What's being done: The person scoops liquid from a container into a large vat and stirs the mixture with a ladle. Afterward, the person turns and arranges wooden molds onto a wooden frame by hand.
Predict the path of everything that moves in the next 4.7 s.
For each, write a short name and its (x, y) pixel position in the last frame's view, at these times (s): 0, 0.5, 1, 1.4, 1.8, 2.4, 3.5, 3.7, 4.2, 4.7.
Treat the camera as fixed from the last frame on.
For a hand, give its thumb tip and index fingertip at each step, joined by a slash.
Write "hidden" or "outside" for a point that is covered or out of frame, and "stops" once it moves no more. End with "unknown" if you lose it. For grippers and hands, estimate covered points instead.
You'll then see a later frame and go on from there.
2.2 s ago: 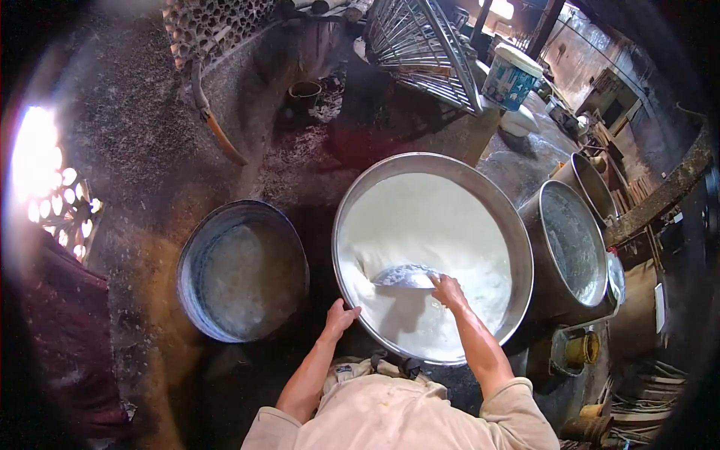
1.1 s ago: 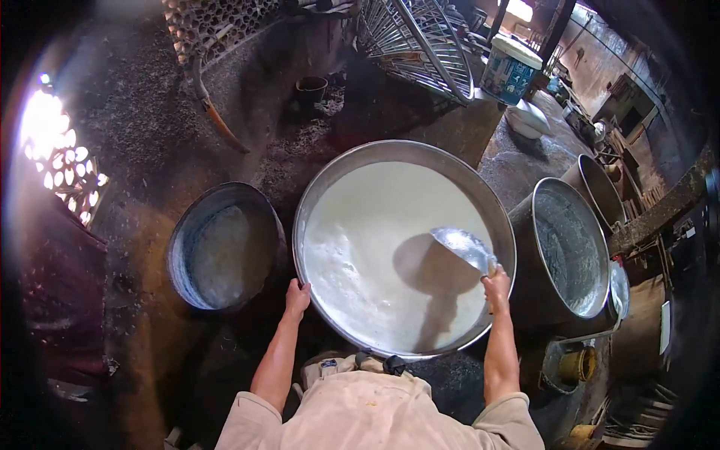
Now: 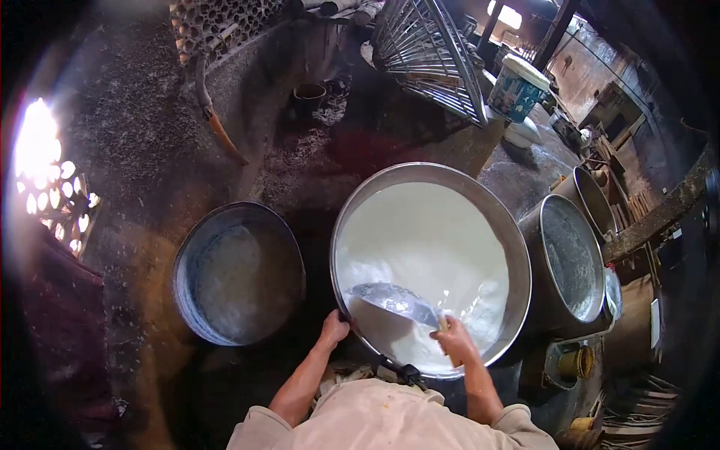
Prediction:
wide metal ladle with wooden handle: (391, 305) (391, 263) (430, 318) (471, 337) (501, 274) (427, 307) (390, 263) (404, 288) (454, 333) (508, 281)
right hand: (433, 334)/(438, 321) (423, 275)/(422, 260) (454, 325)/(458, 318) (506, 347)/(508, 334) (521, 300)/(527, 290) (453, 329)/(456, 322) (423, 278)/(427, 266) (432, 300)/(434, 290) (481, 344)/(483, 334) (533, 308)/(537, 294)

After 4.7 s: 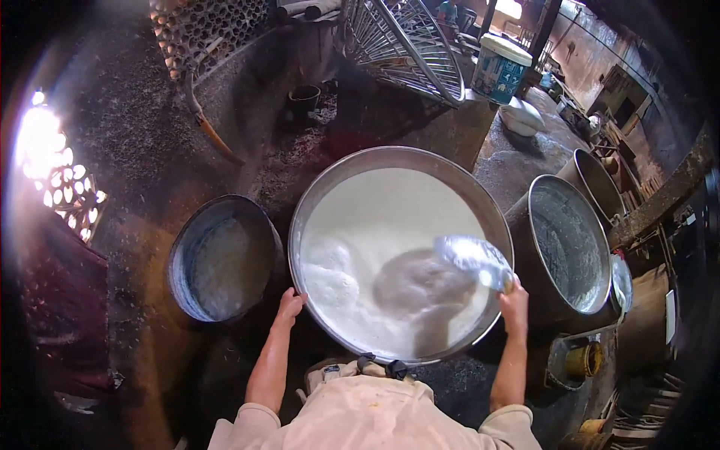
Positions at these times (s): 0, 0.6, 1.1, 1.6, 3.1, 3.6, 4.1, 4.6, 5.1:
wide metal ladle with wooden handle: (472, 260) (400, 289) (346, 291) (345, 222) (460, 259) (390, 292) (343, 304) (225, 194) (224, 248)
left hand: (306, 294)/(304, 291) (308, 296)/(306, 293) (310, 298)/(307, 294) (311, 298)/(309, 293) (306, 295)/(304, 294) (307, 295)/(306, 294) (304, 297)/(303, 296) (232, 317)/(233, 315) (187, 344)/(189, 344)
right hand: (504, 291)/(508, 275) (426, 312)/(432, 304) (373, 321)/(382, 315) (373, 240)/(382, 227) (484, 283)/(491, 275) (419, 315)/(424, 309) (372, 336)/(382, 329) (248, 257)/(250, 254) (244, 278)/(245, 280)

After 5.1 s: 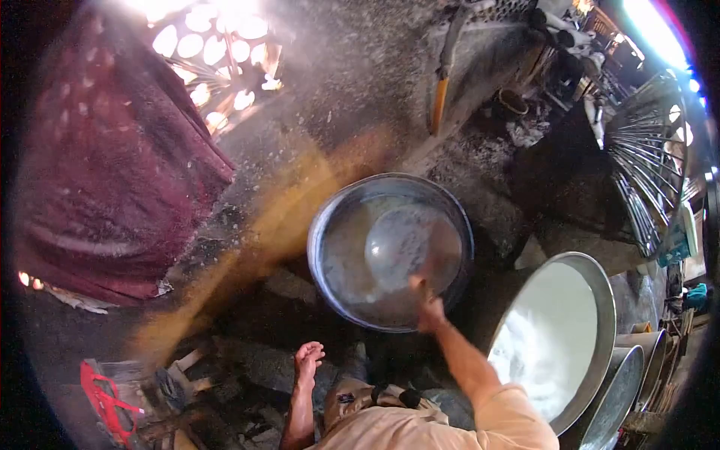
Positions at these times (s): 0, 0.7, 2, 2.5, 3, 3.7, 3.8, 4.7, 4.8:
wide metal ladle with wooden handle: (412, 251) (374, 263) (548, 358) (535, 370) (542, 382) (593, 349) (575, 329) (524, 387) (526, 402)
left hand: (318, 347)/(319, 344) (282, 341)/(281, 342) (397, 360)/(392, 355) (430, 357)/(425, 352) (460, 355)/(455, 351) (487, 363)/(476, 354) stops
right hand: (418, 300)/(417, 301) (375, 297)/(372, 301) (530, 408)/(531, 411) (505, 405)/(506, 407) (516, 414)/(517, 415) (589, 389)/(599, 383) (579, 370)/(586, 360) (531, 412)/(534, 406) (533, 426)/(535, 421)

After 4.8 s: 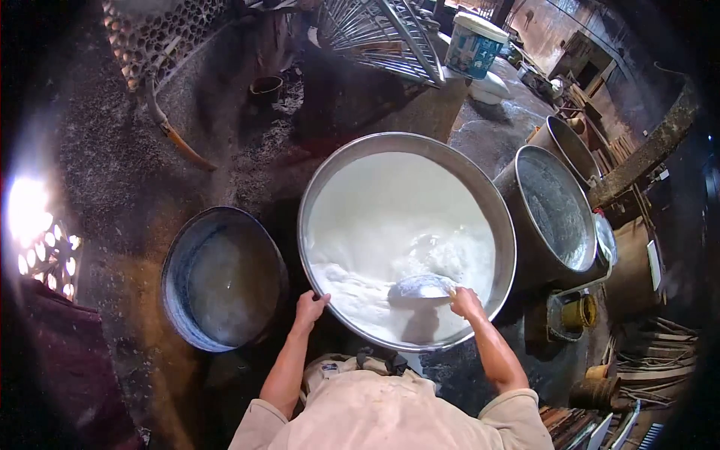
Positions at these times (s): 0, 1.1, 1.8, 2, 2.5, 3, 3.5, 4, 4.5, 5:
wide metal ladle with wooden handle: (423, 290) (444, 256) (371, 284) (357, 257) (360, 242) (420, 289) (483, 281) (446, 254) (391, 283) (356, 262)
right hand: (457, 302)/(456, 296) (478, 277)/(477, 271) (412, 315)/(416, 310) (412, 286)/(415, 276) (399, 255)/(401, 246) (451, 299)/(450, 294) (526, 297)/(524, 287) (480, 275)/(480, 272) (426, 308)/(429, 304) (413, 294)/(416, 284)

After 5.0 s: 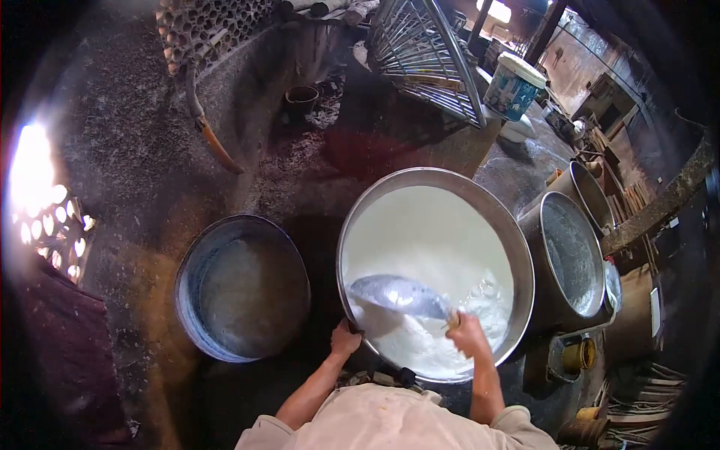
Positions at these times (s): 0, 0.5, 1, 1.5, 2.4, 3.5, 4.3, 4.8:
wide metal ladle with wooden handle: (397, 297) (395, 276) (444, 325) (503, 325) (436, 315) (396, 270) (470, 338) (506, 282)
right hand: (448, 333)/(452, 323) (432, 290)/(433, 286) (471, 337)/(472, 333) (542, 343)/(542, 333) (466, 341)/(467, 336) (436, 286)/(436, 282) (507, 353)/(507, 347) (533, 314)/(535, 307)

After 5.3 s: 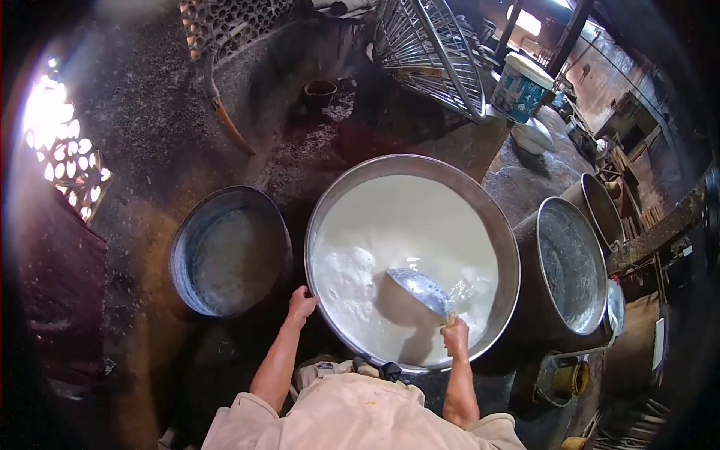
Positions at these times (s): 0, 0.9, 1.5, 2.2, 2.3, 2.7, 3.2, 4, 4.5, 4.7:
wide metal ladle with wooden handle: (419, 295) (355, 232) (369, 276) (447, 335) (462, 329) (463, 284) (405, 299) (365, 217) (358, 263) (371, 288)
right hand: (445, 329)/(448, 325) (392, 277)/(401, 267) (399, 296)/(403, 295) (487, 362)/(492, 351) (503, 358)/(506, 344) (487, 317)/(492, 311) (431, 339)/(437, 334) (393, 262)/(401, 250) (391, 285)/(394, 283) (404, 313)/(407, 310)

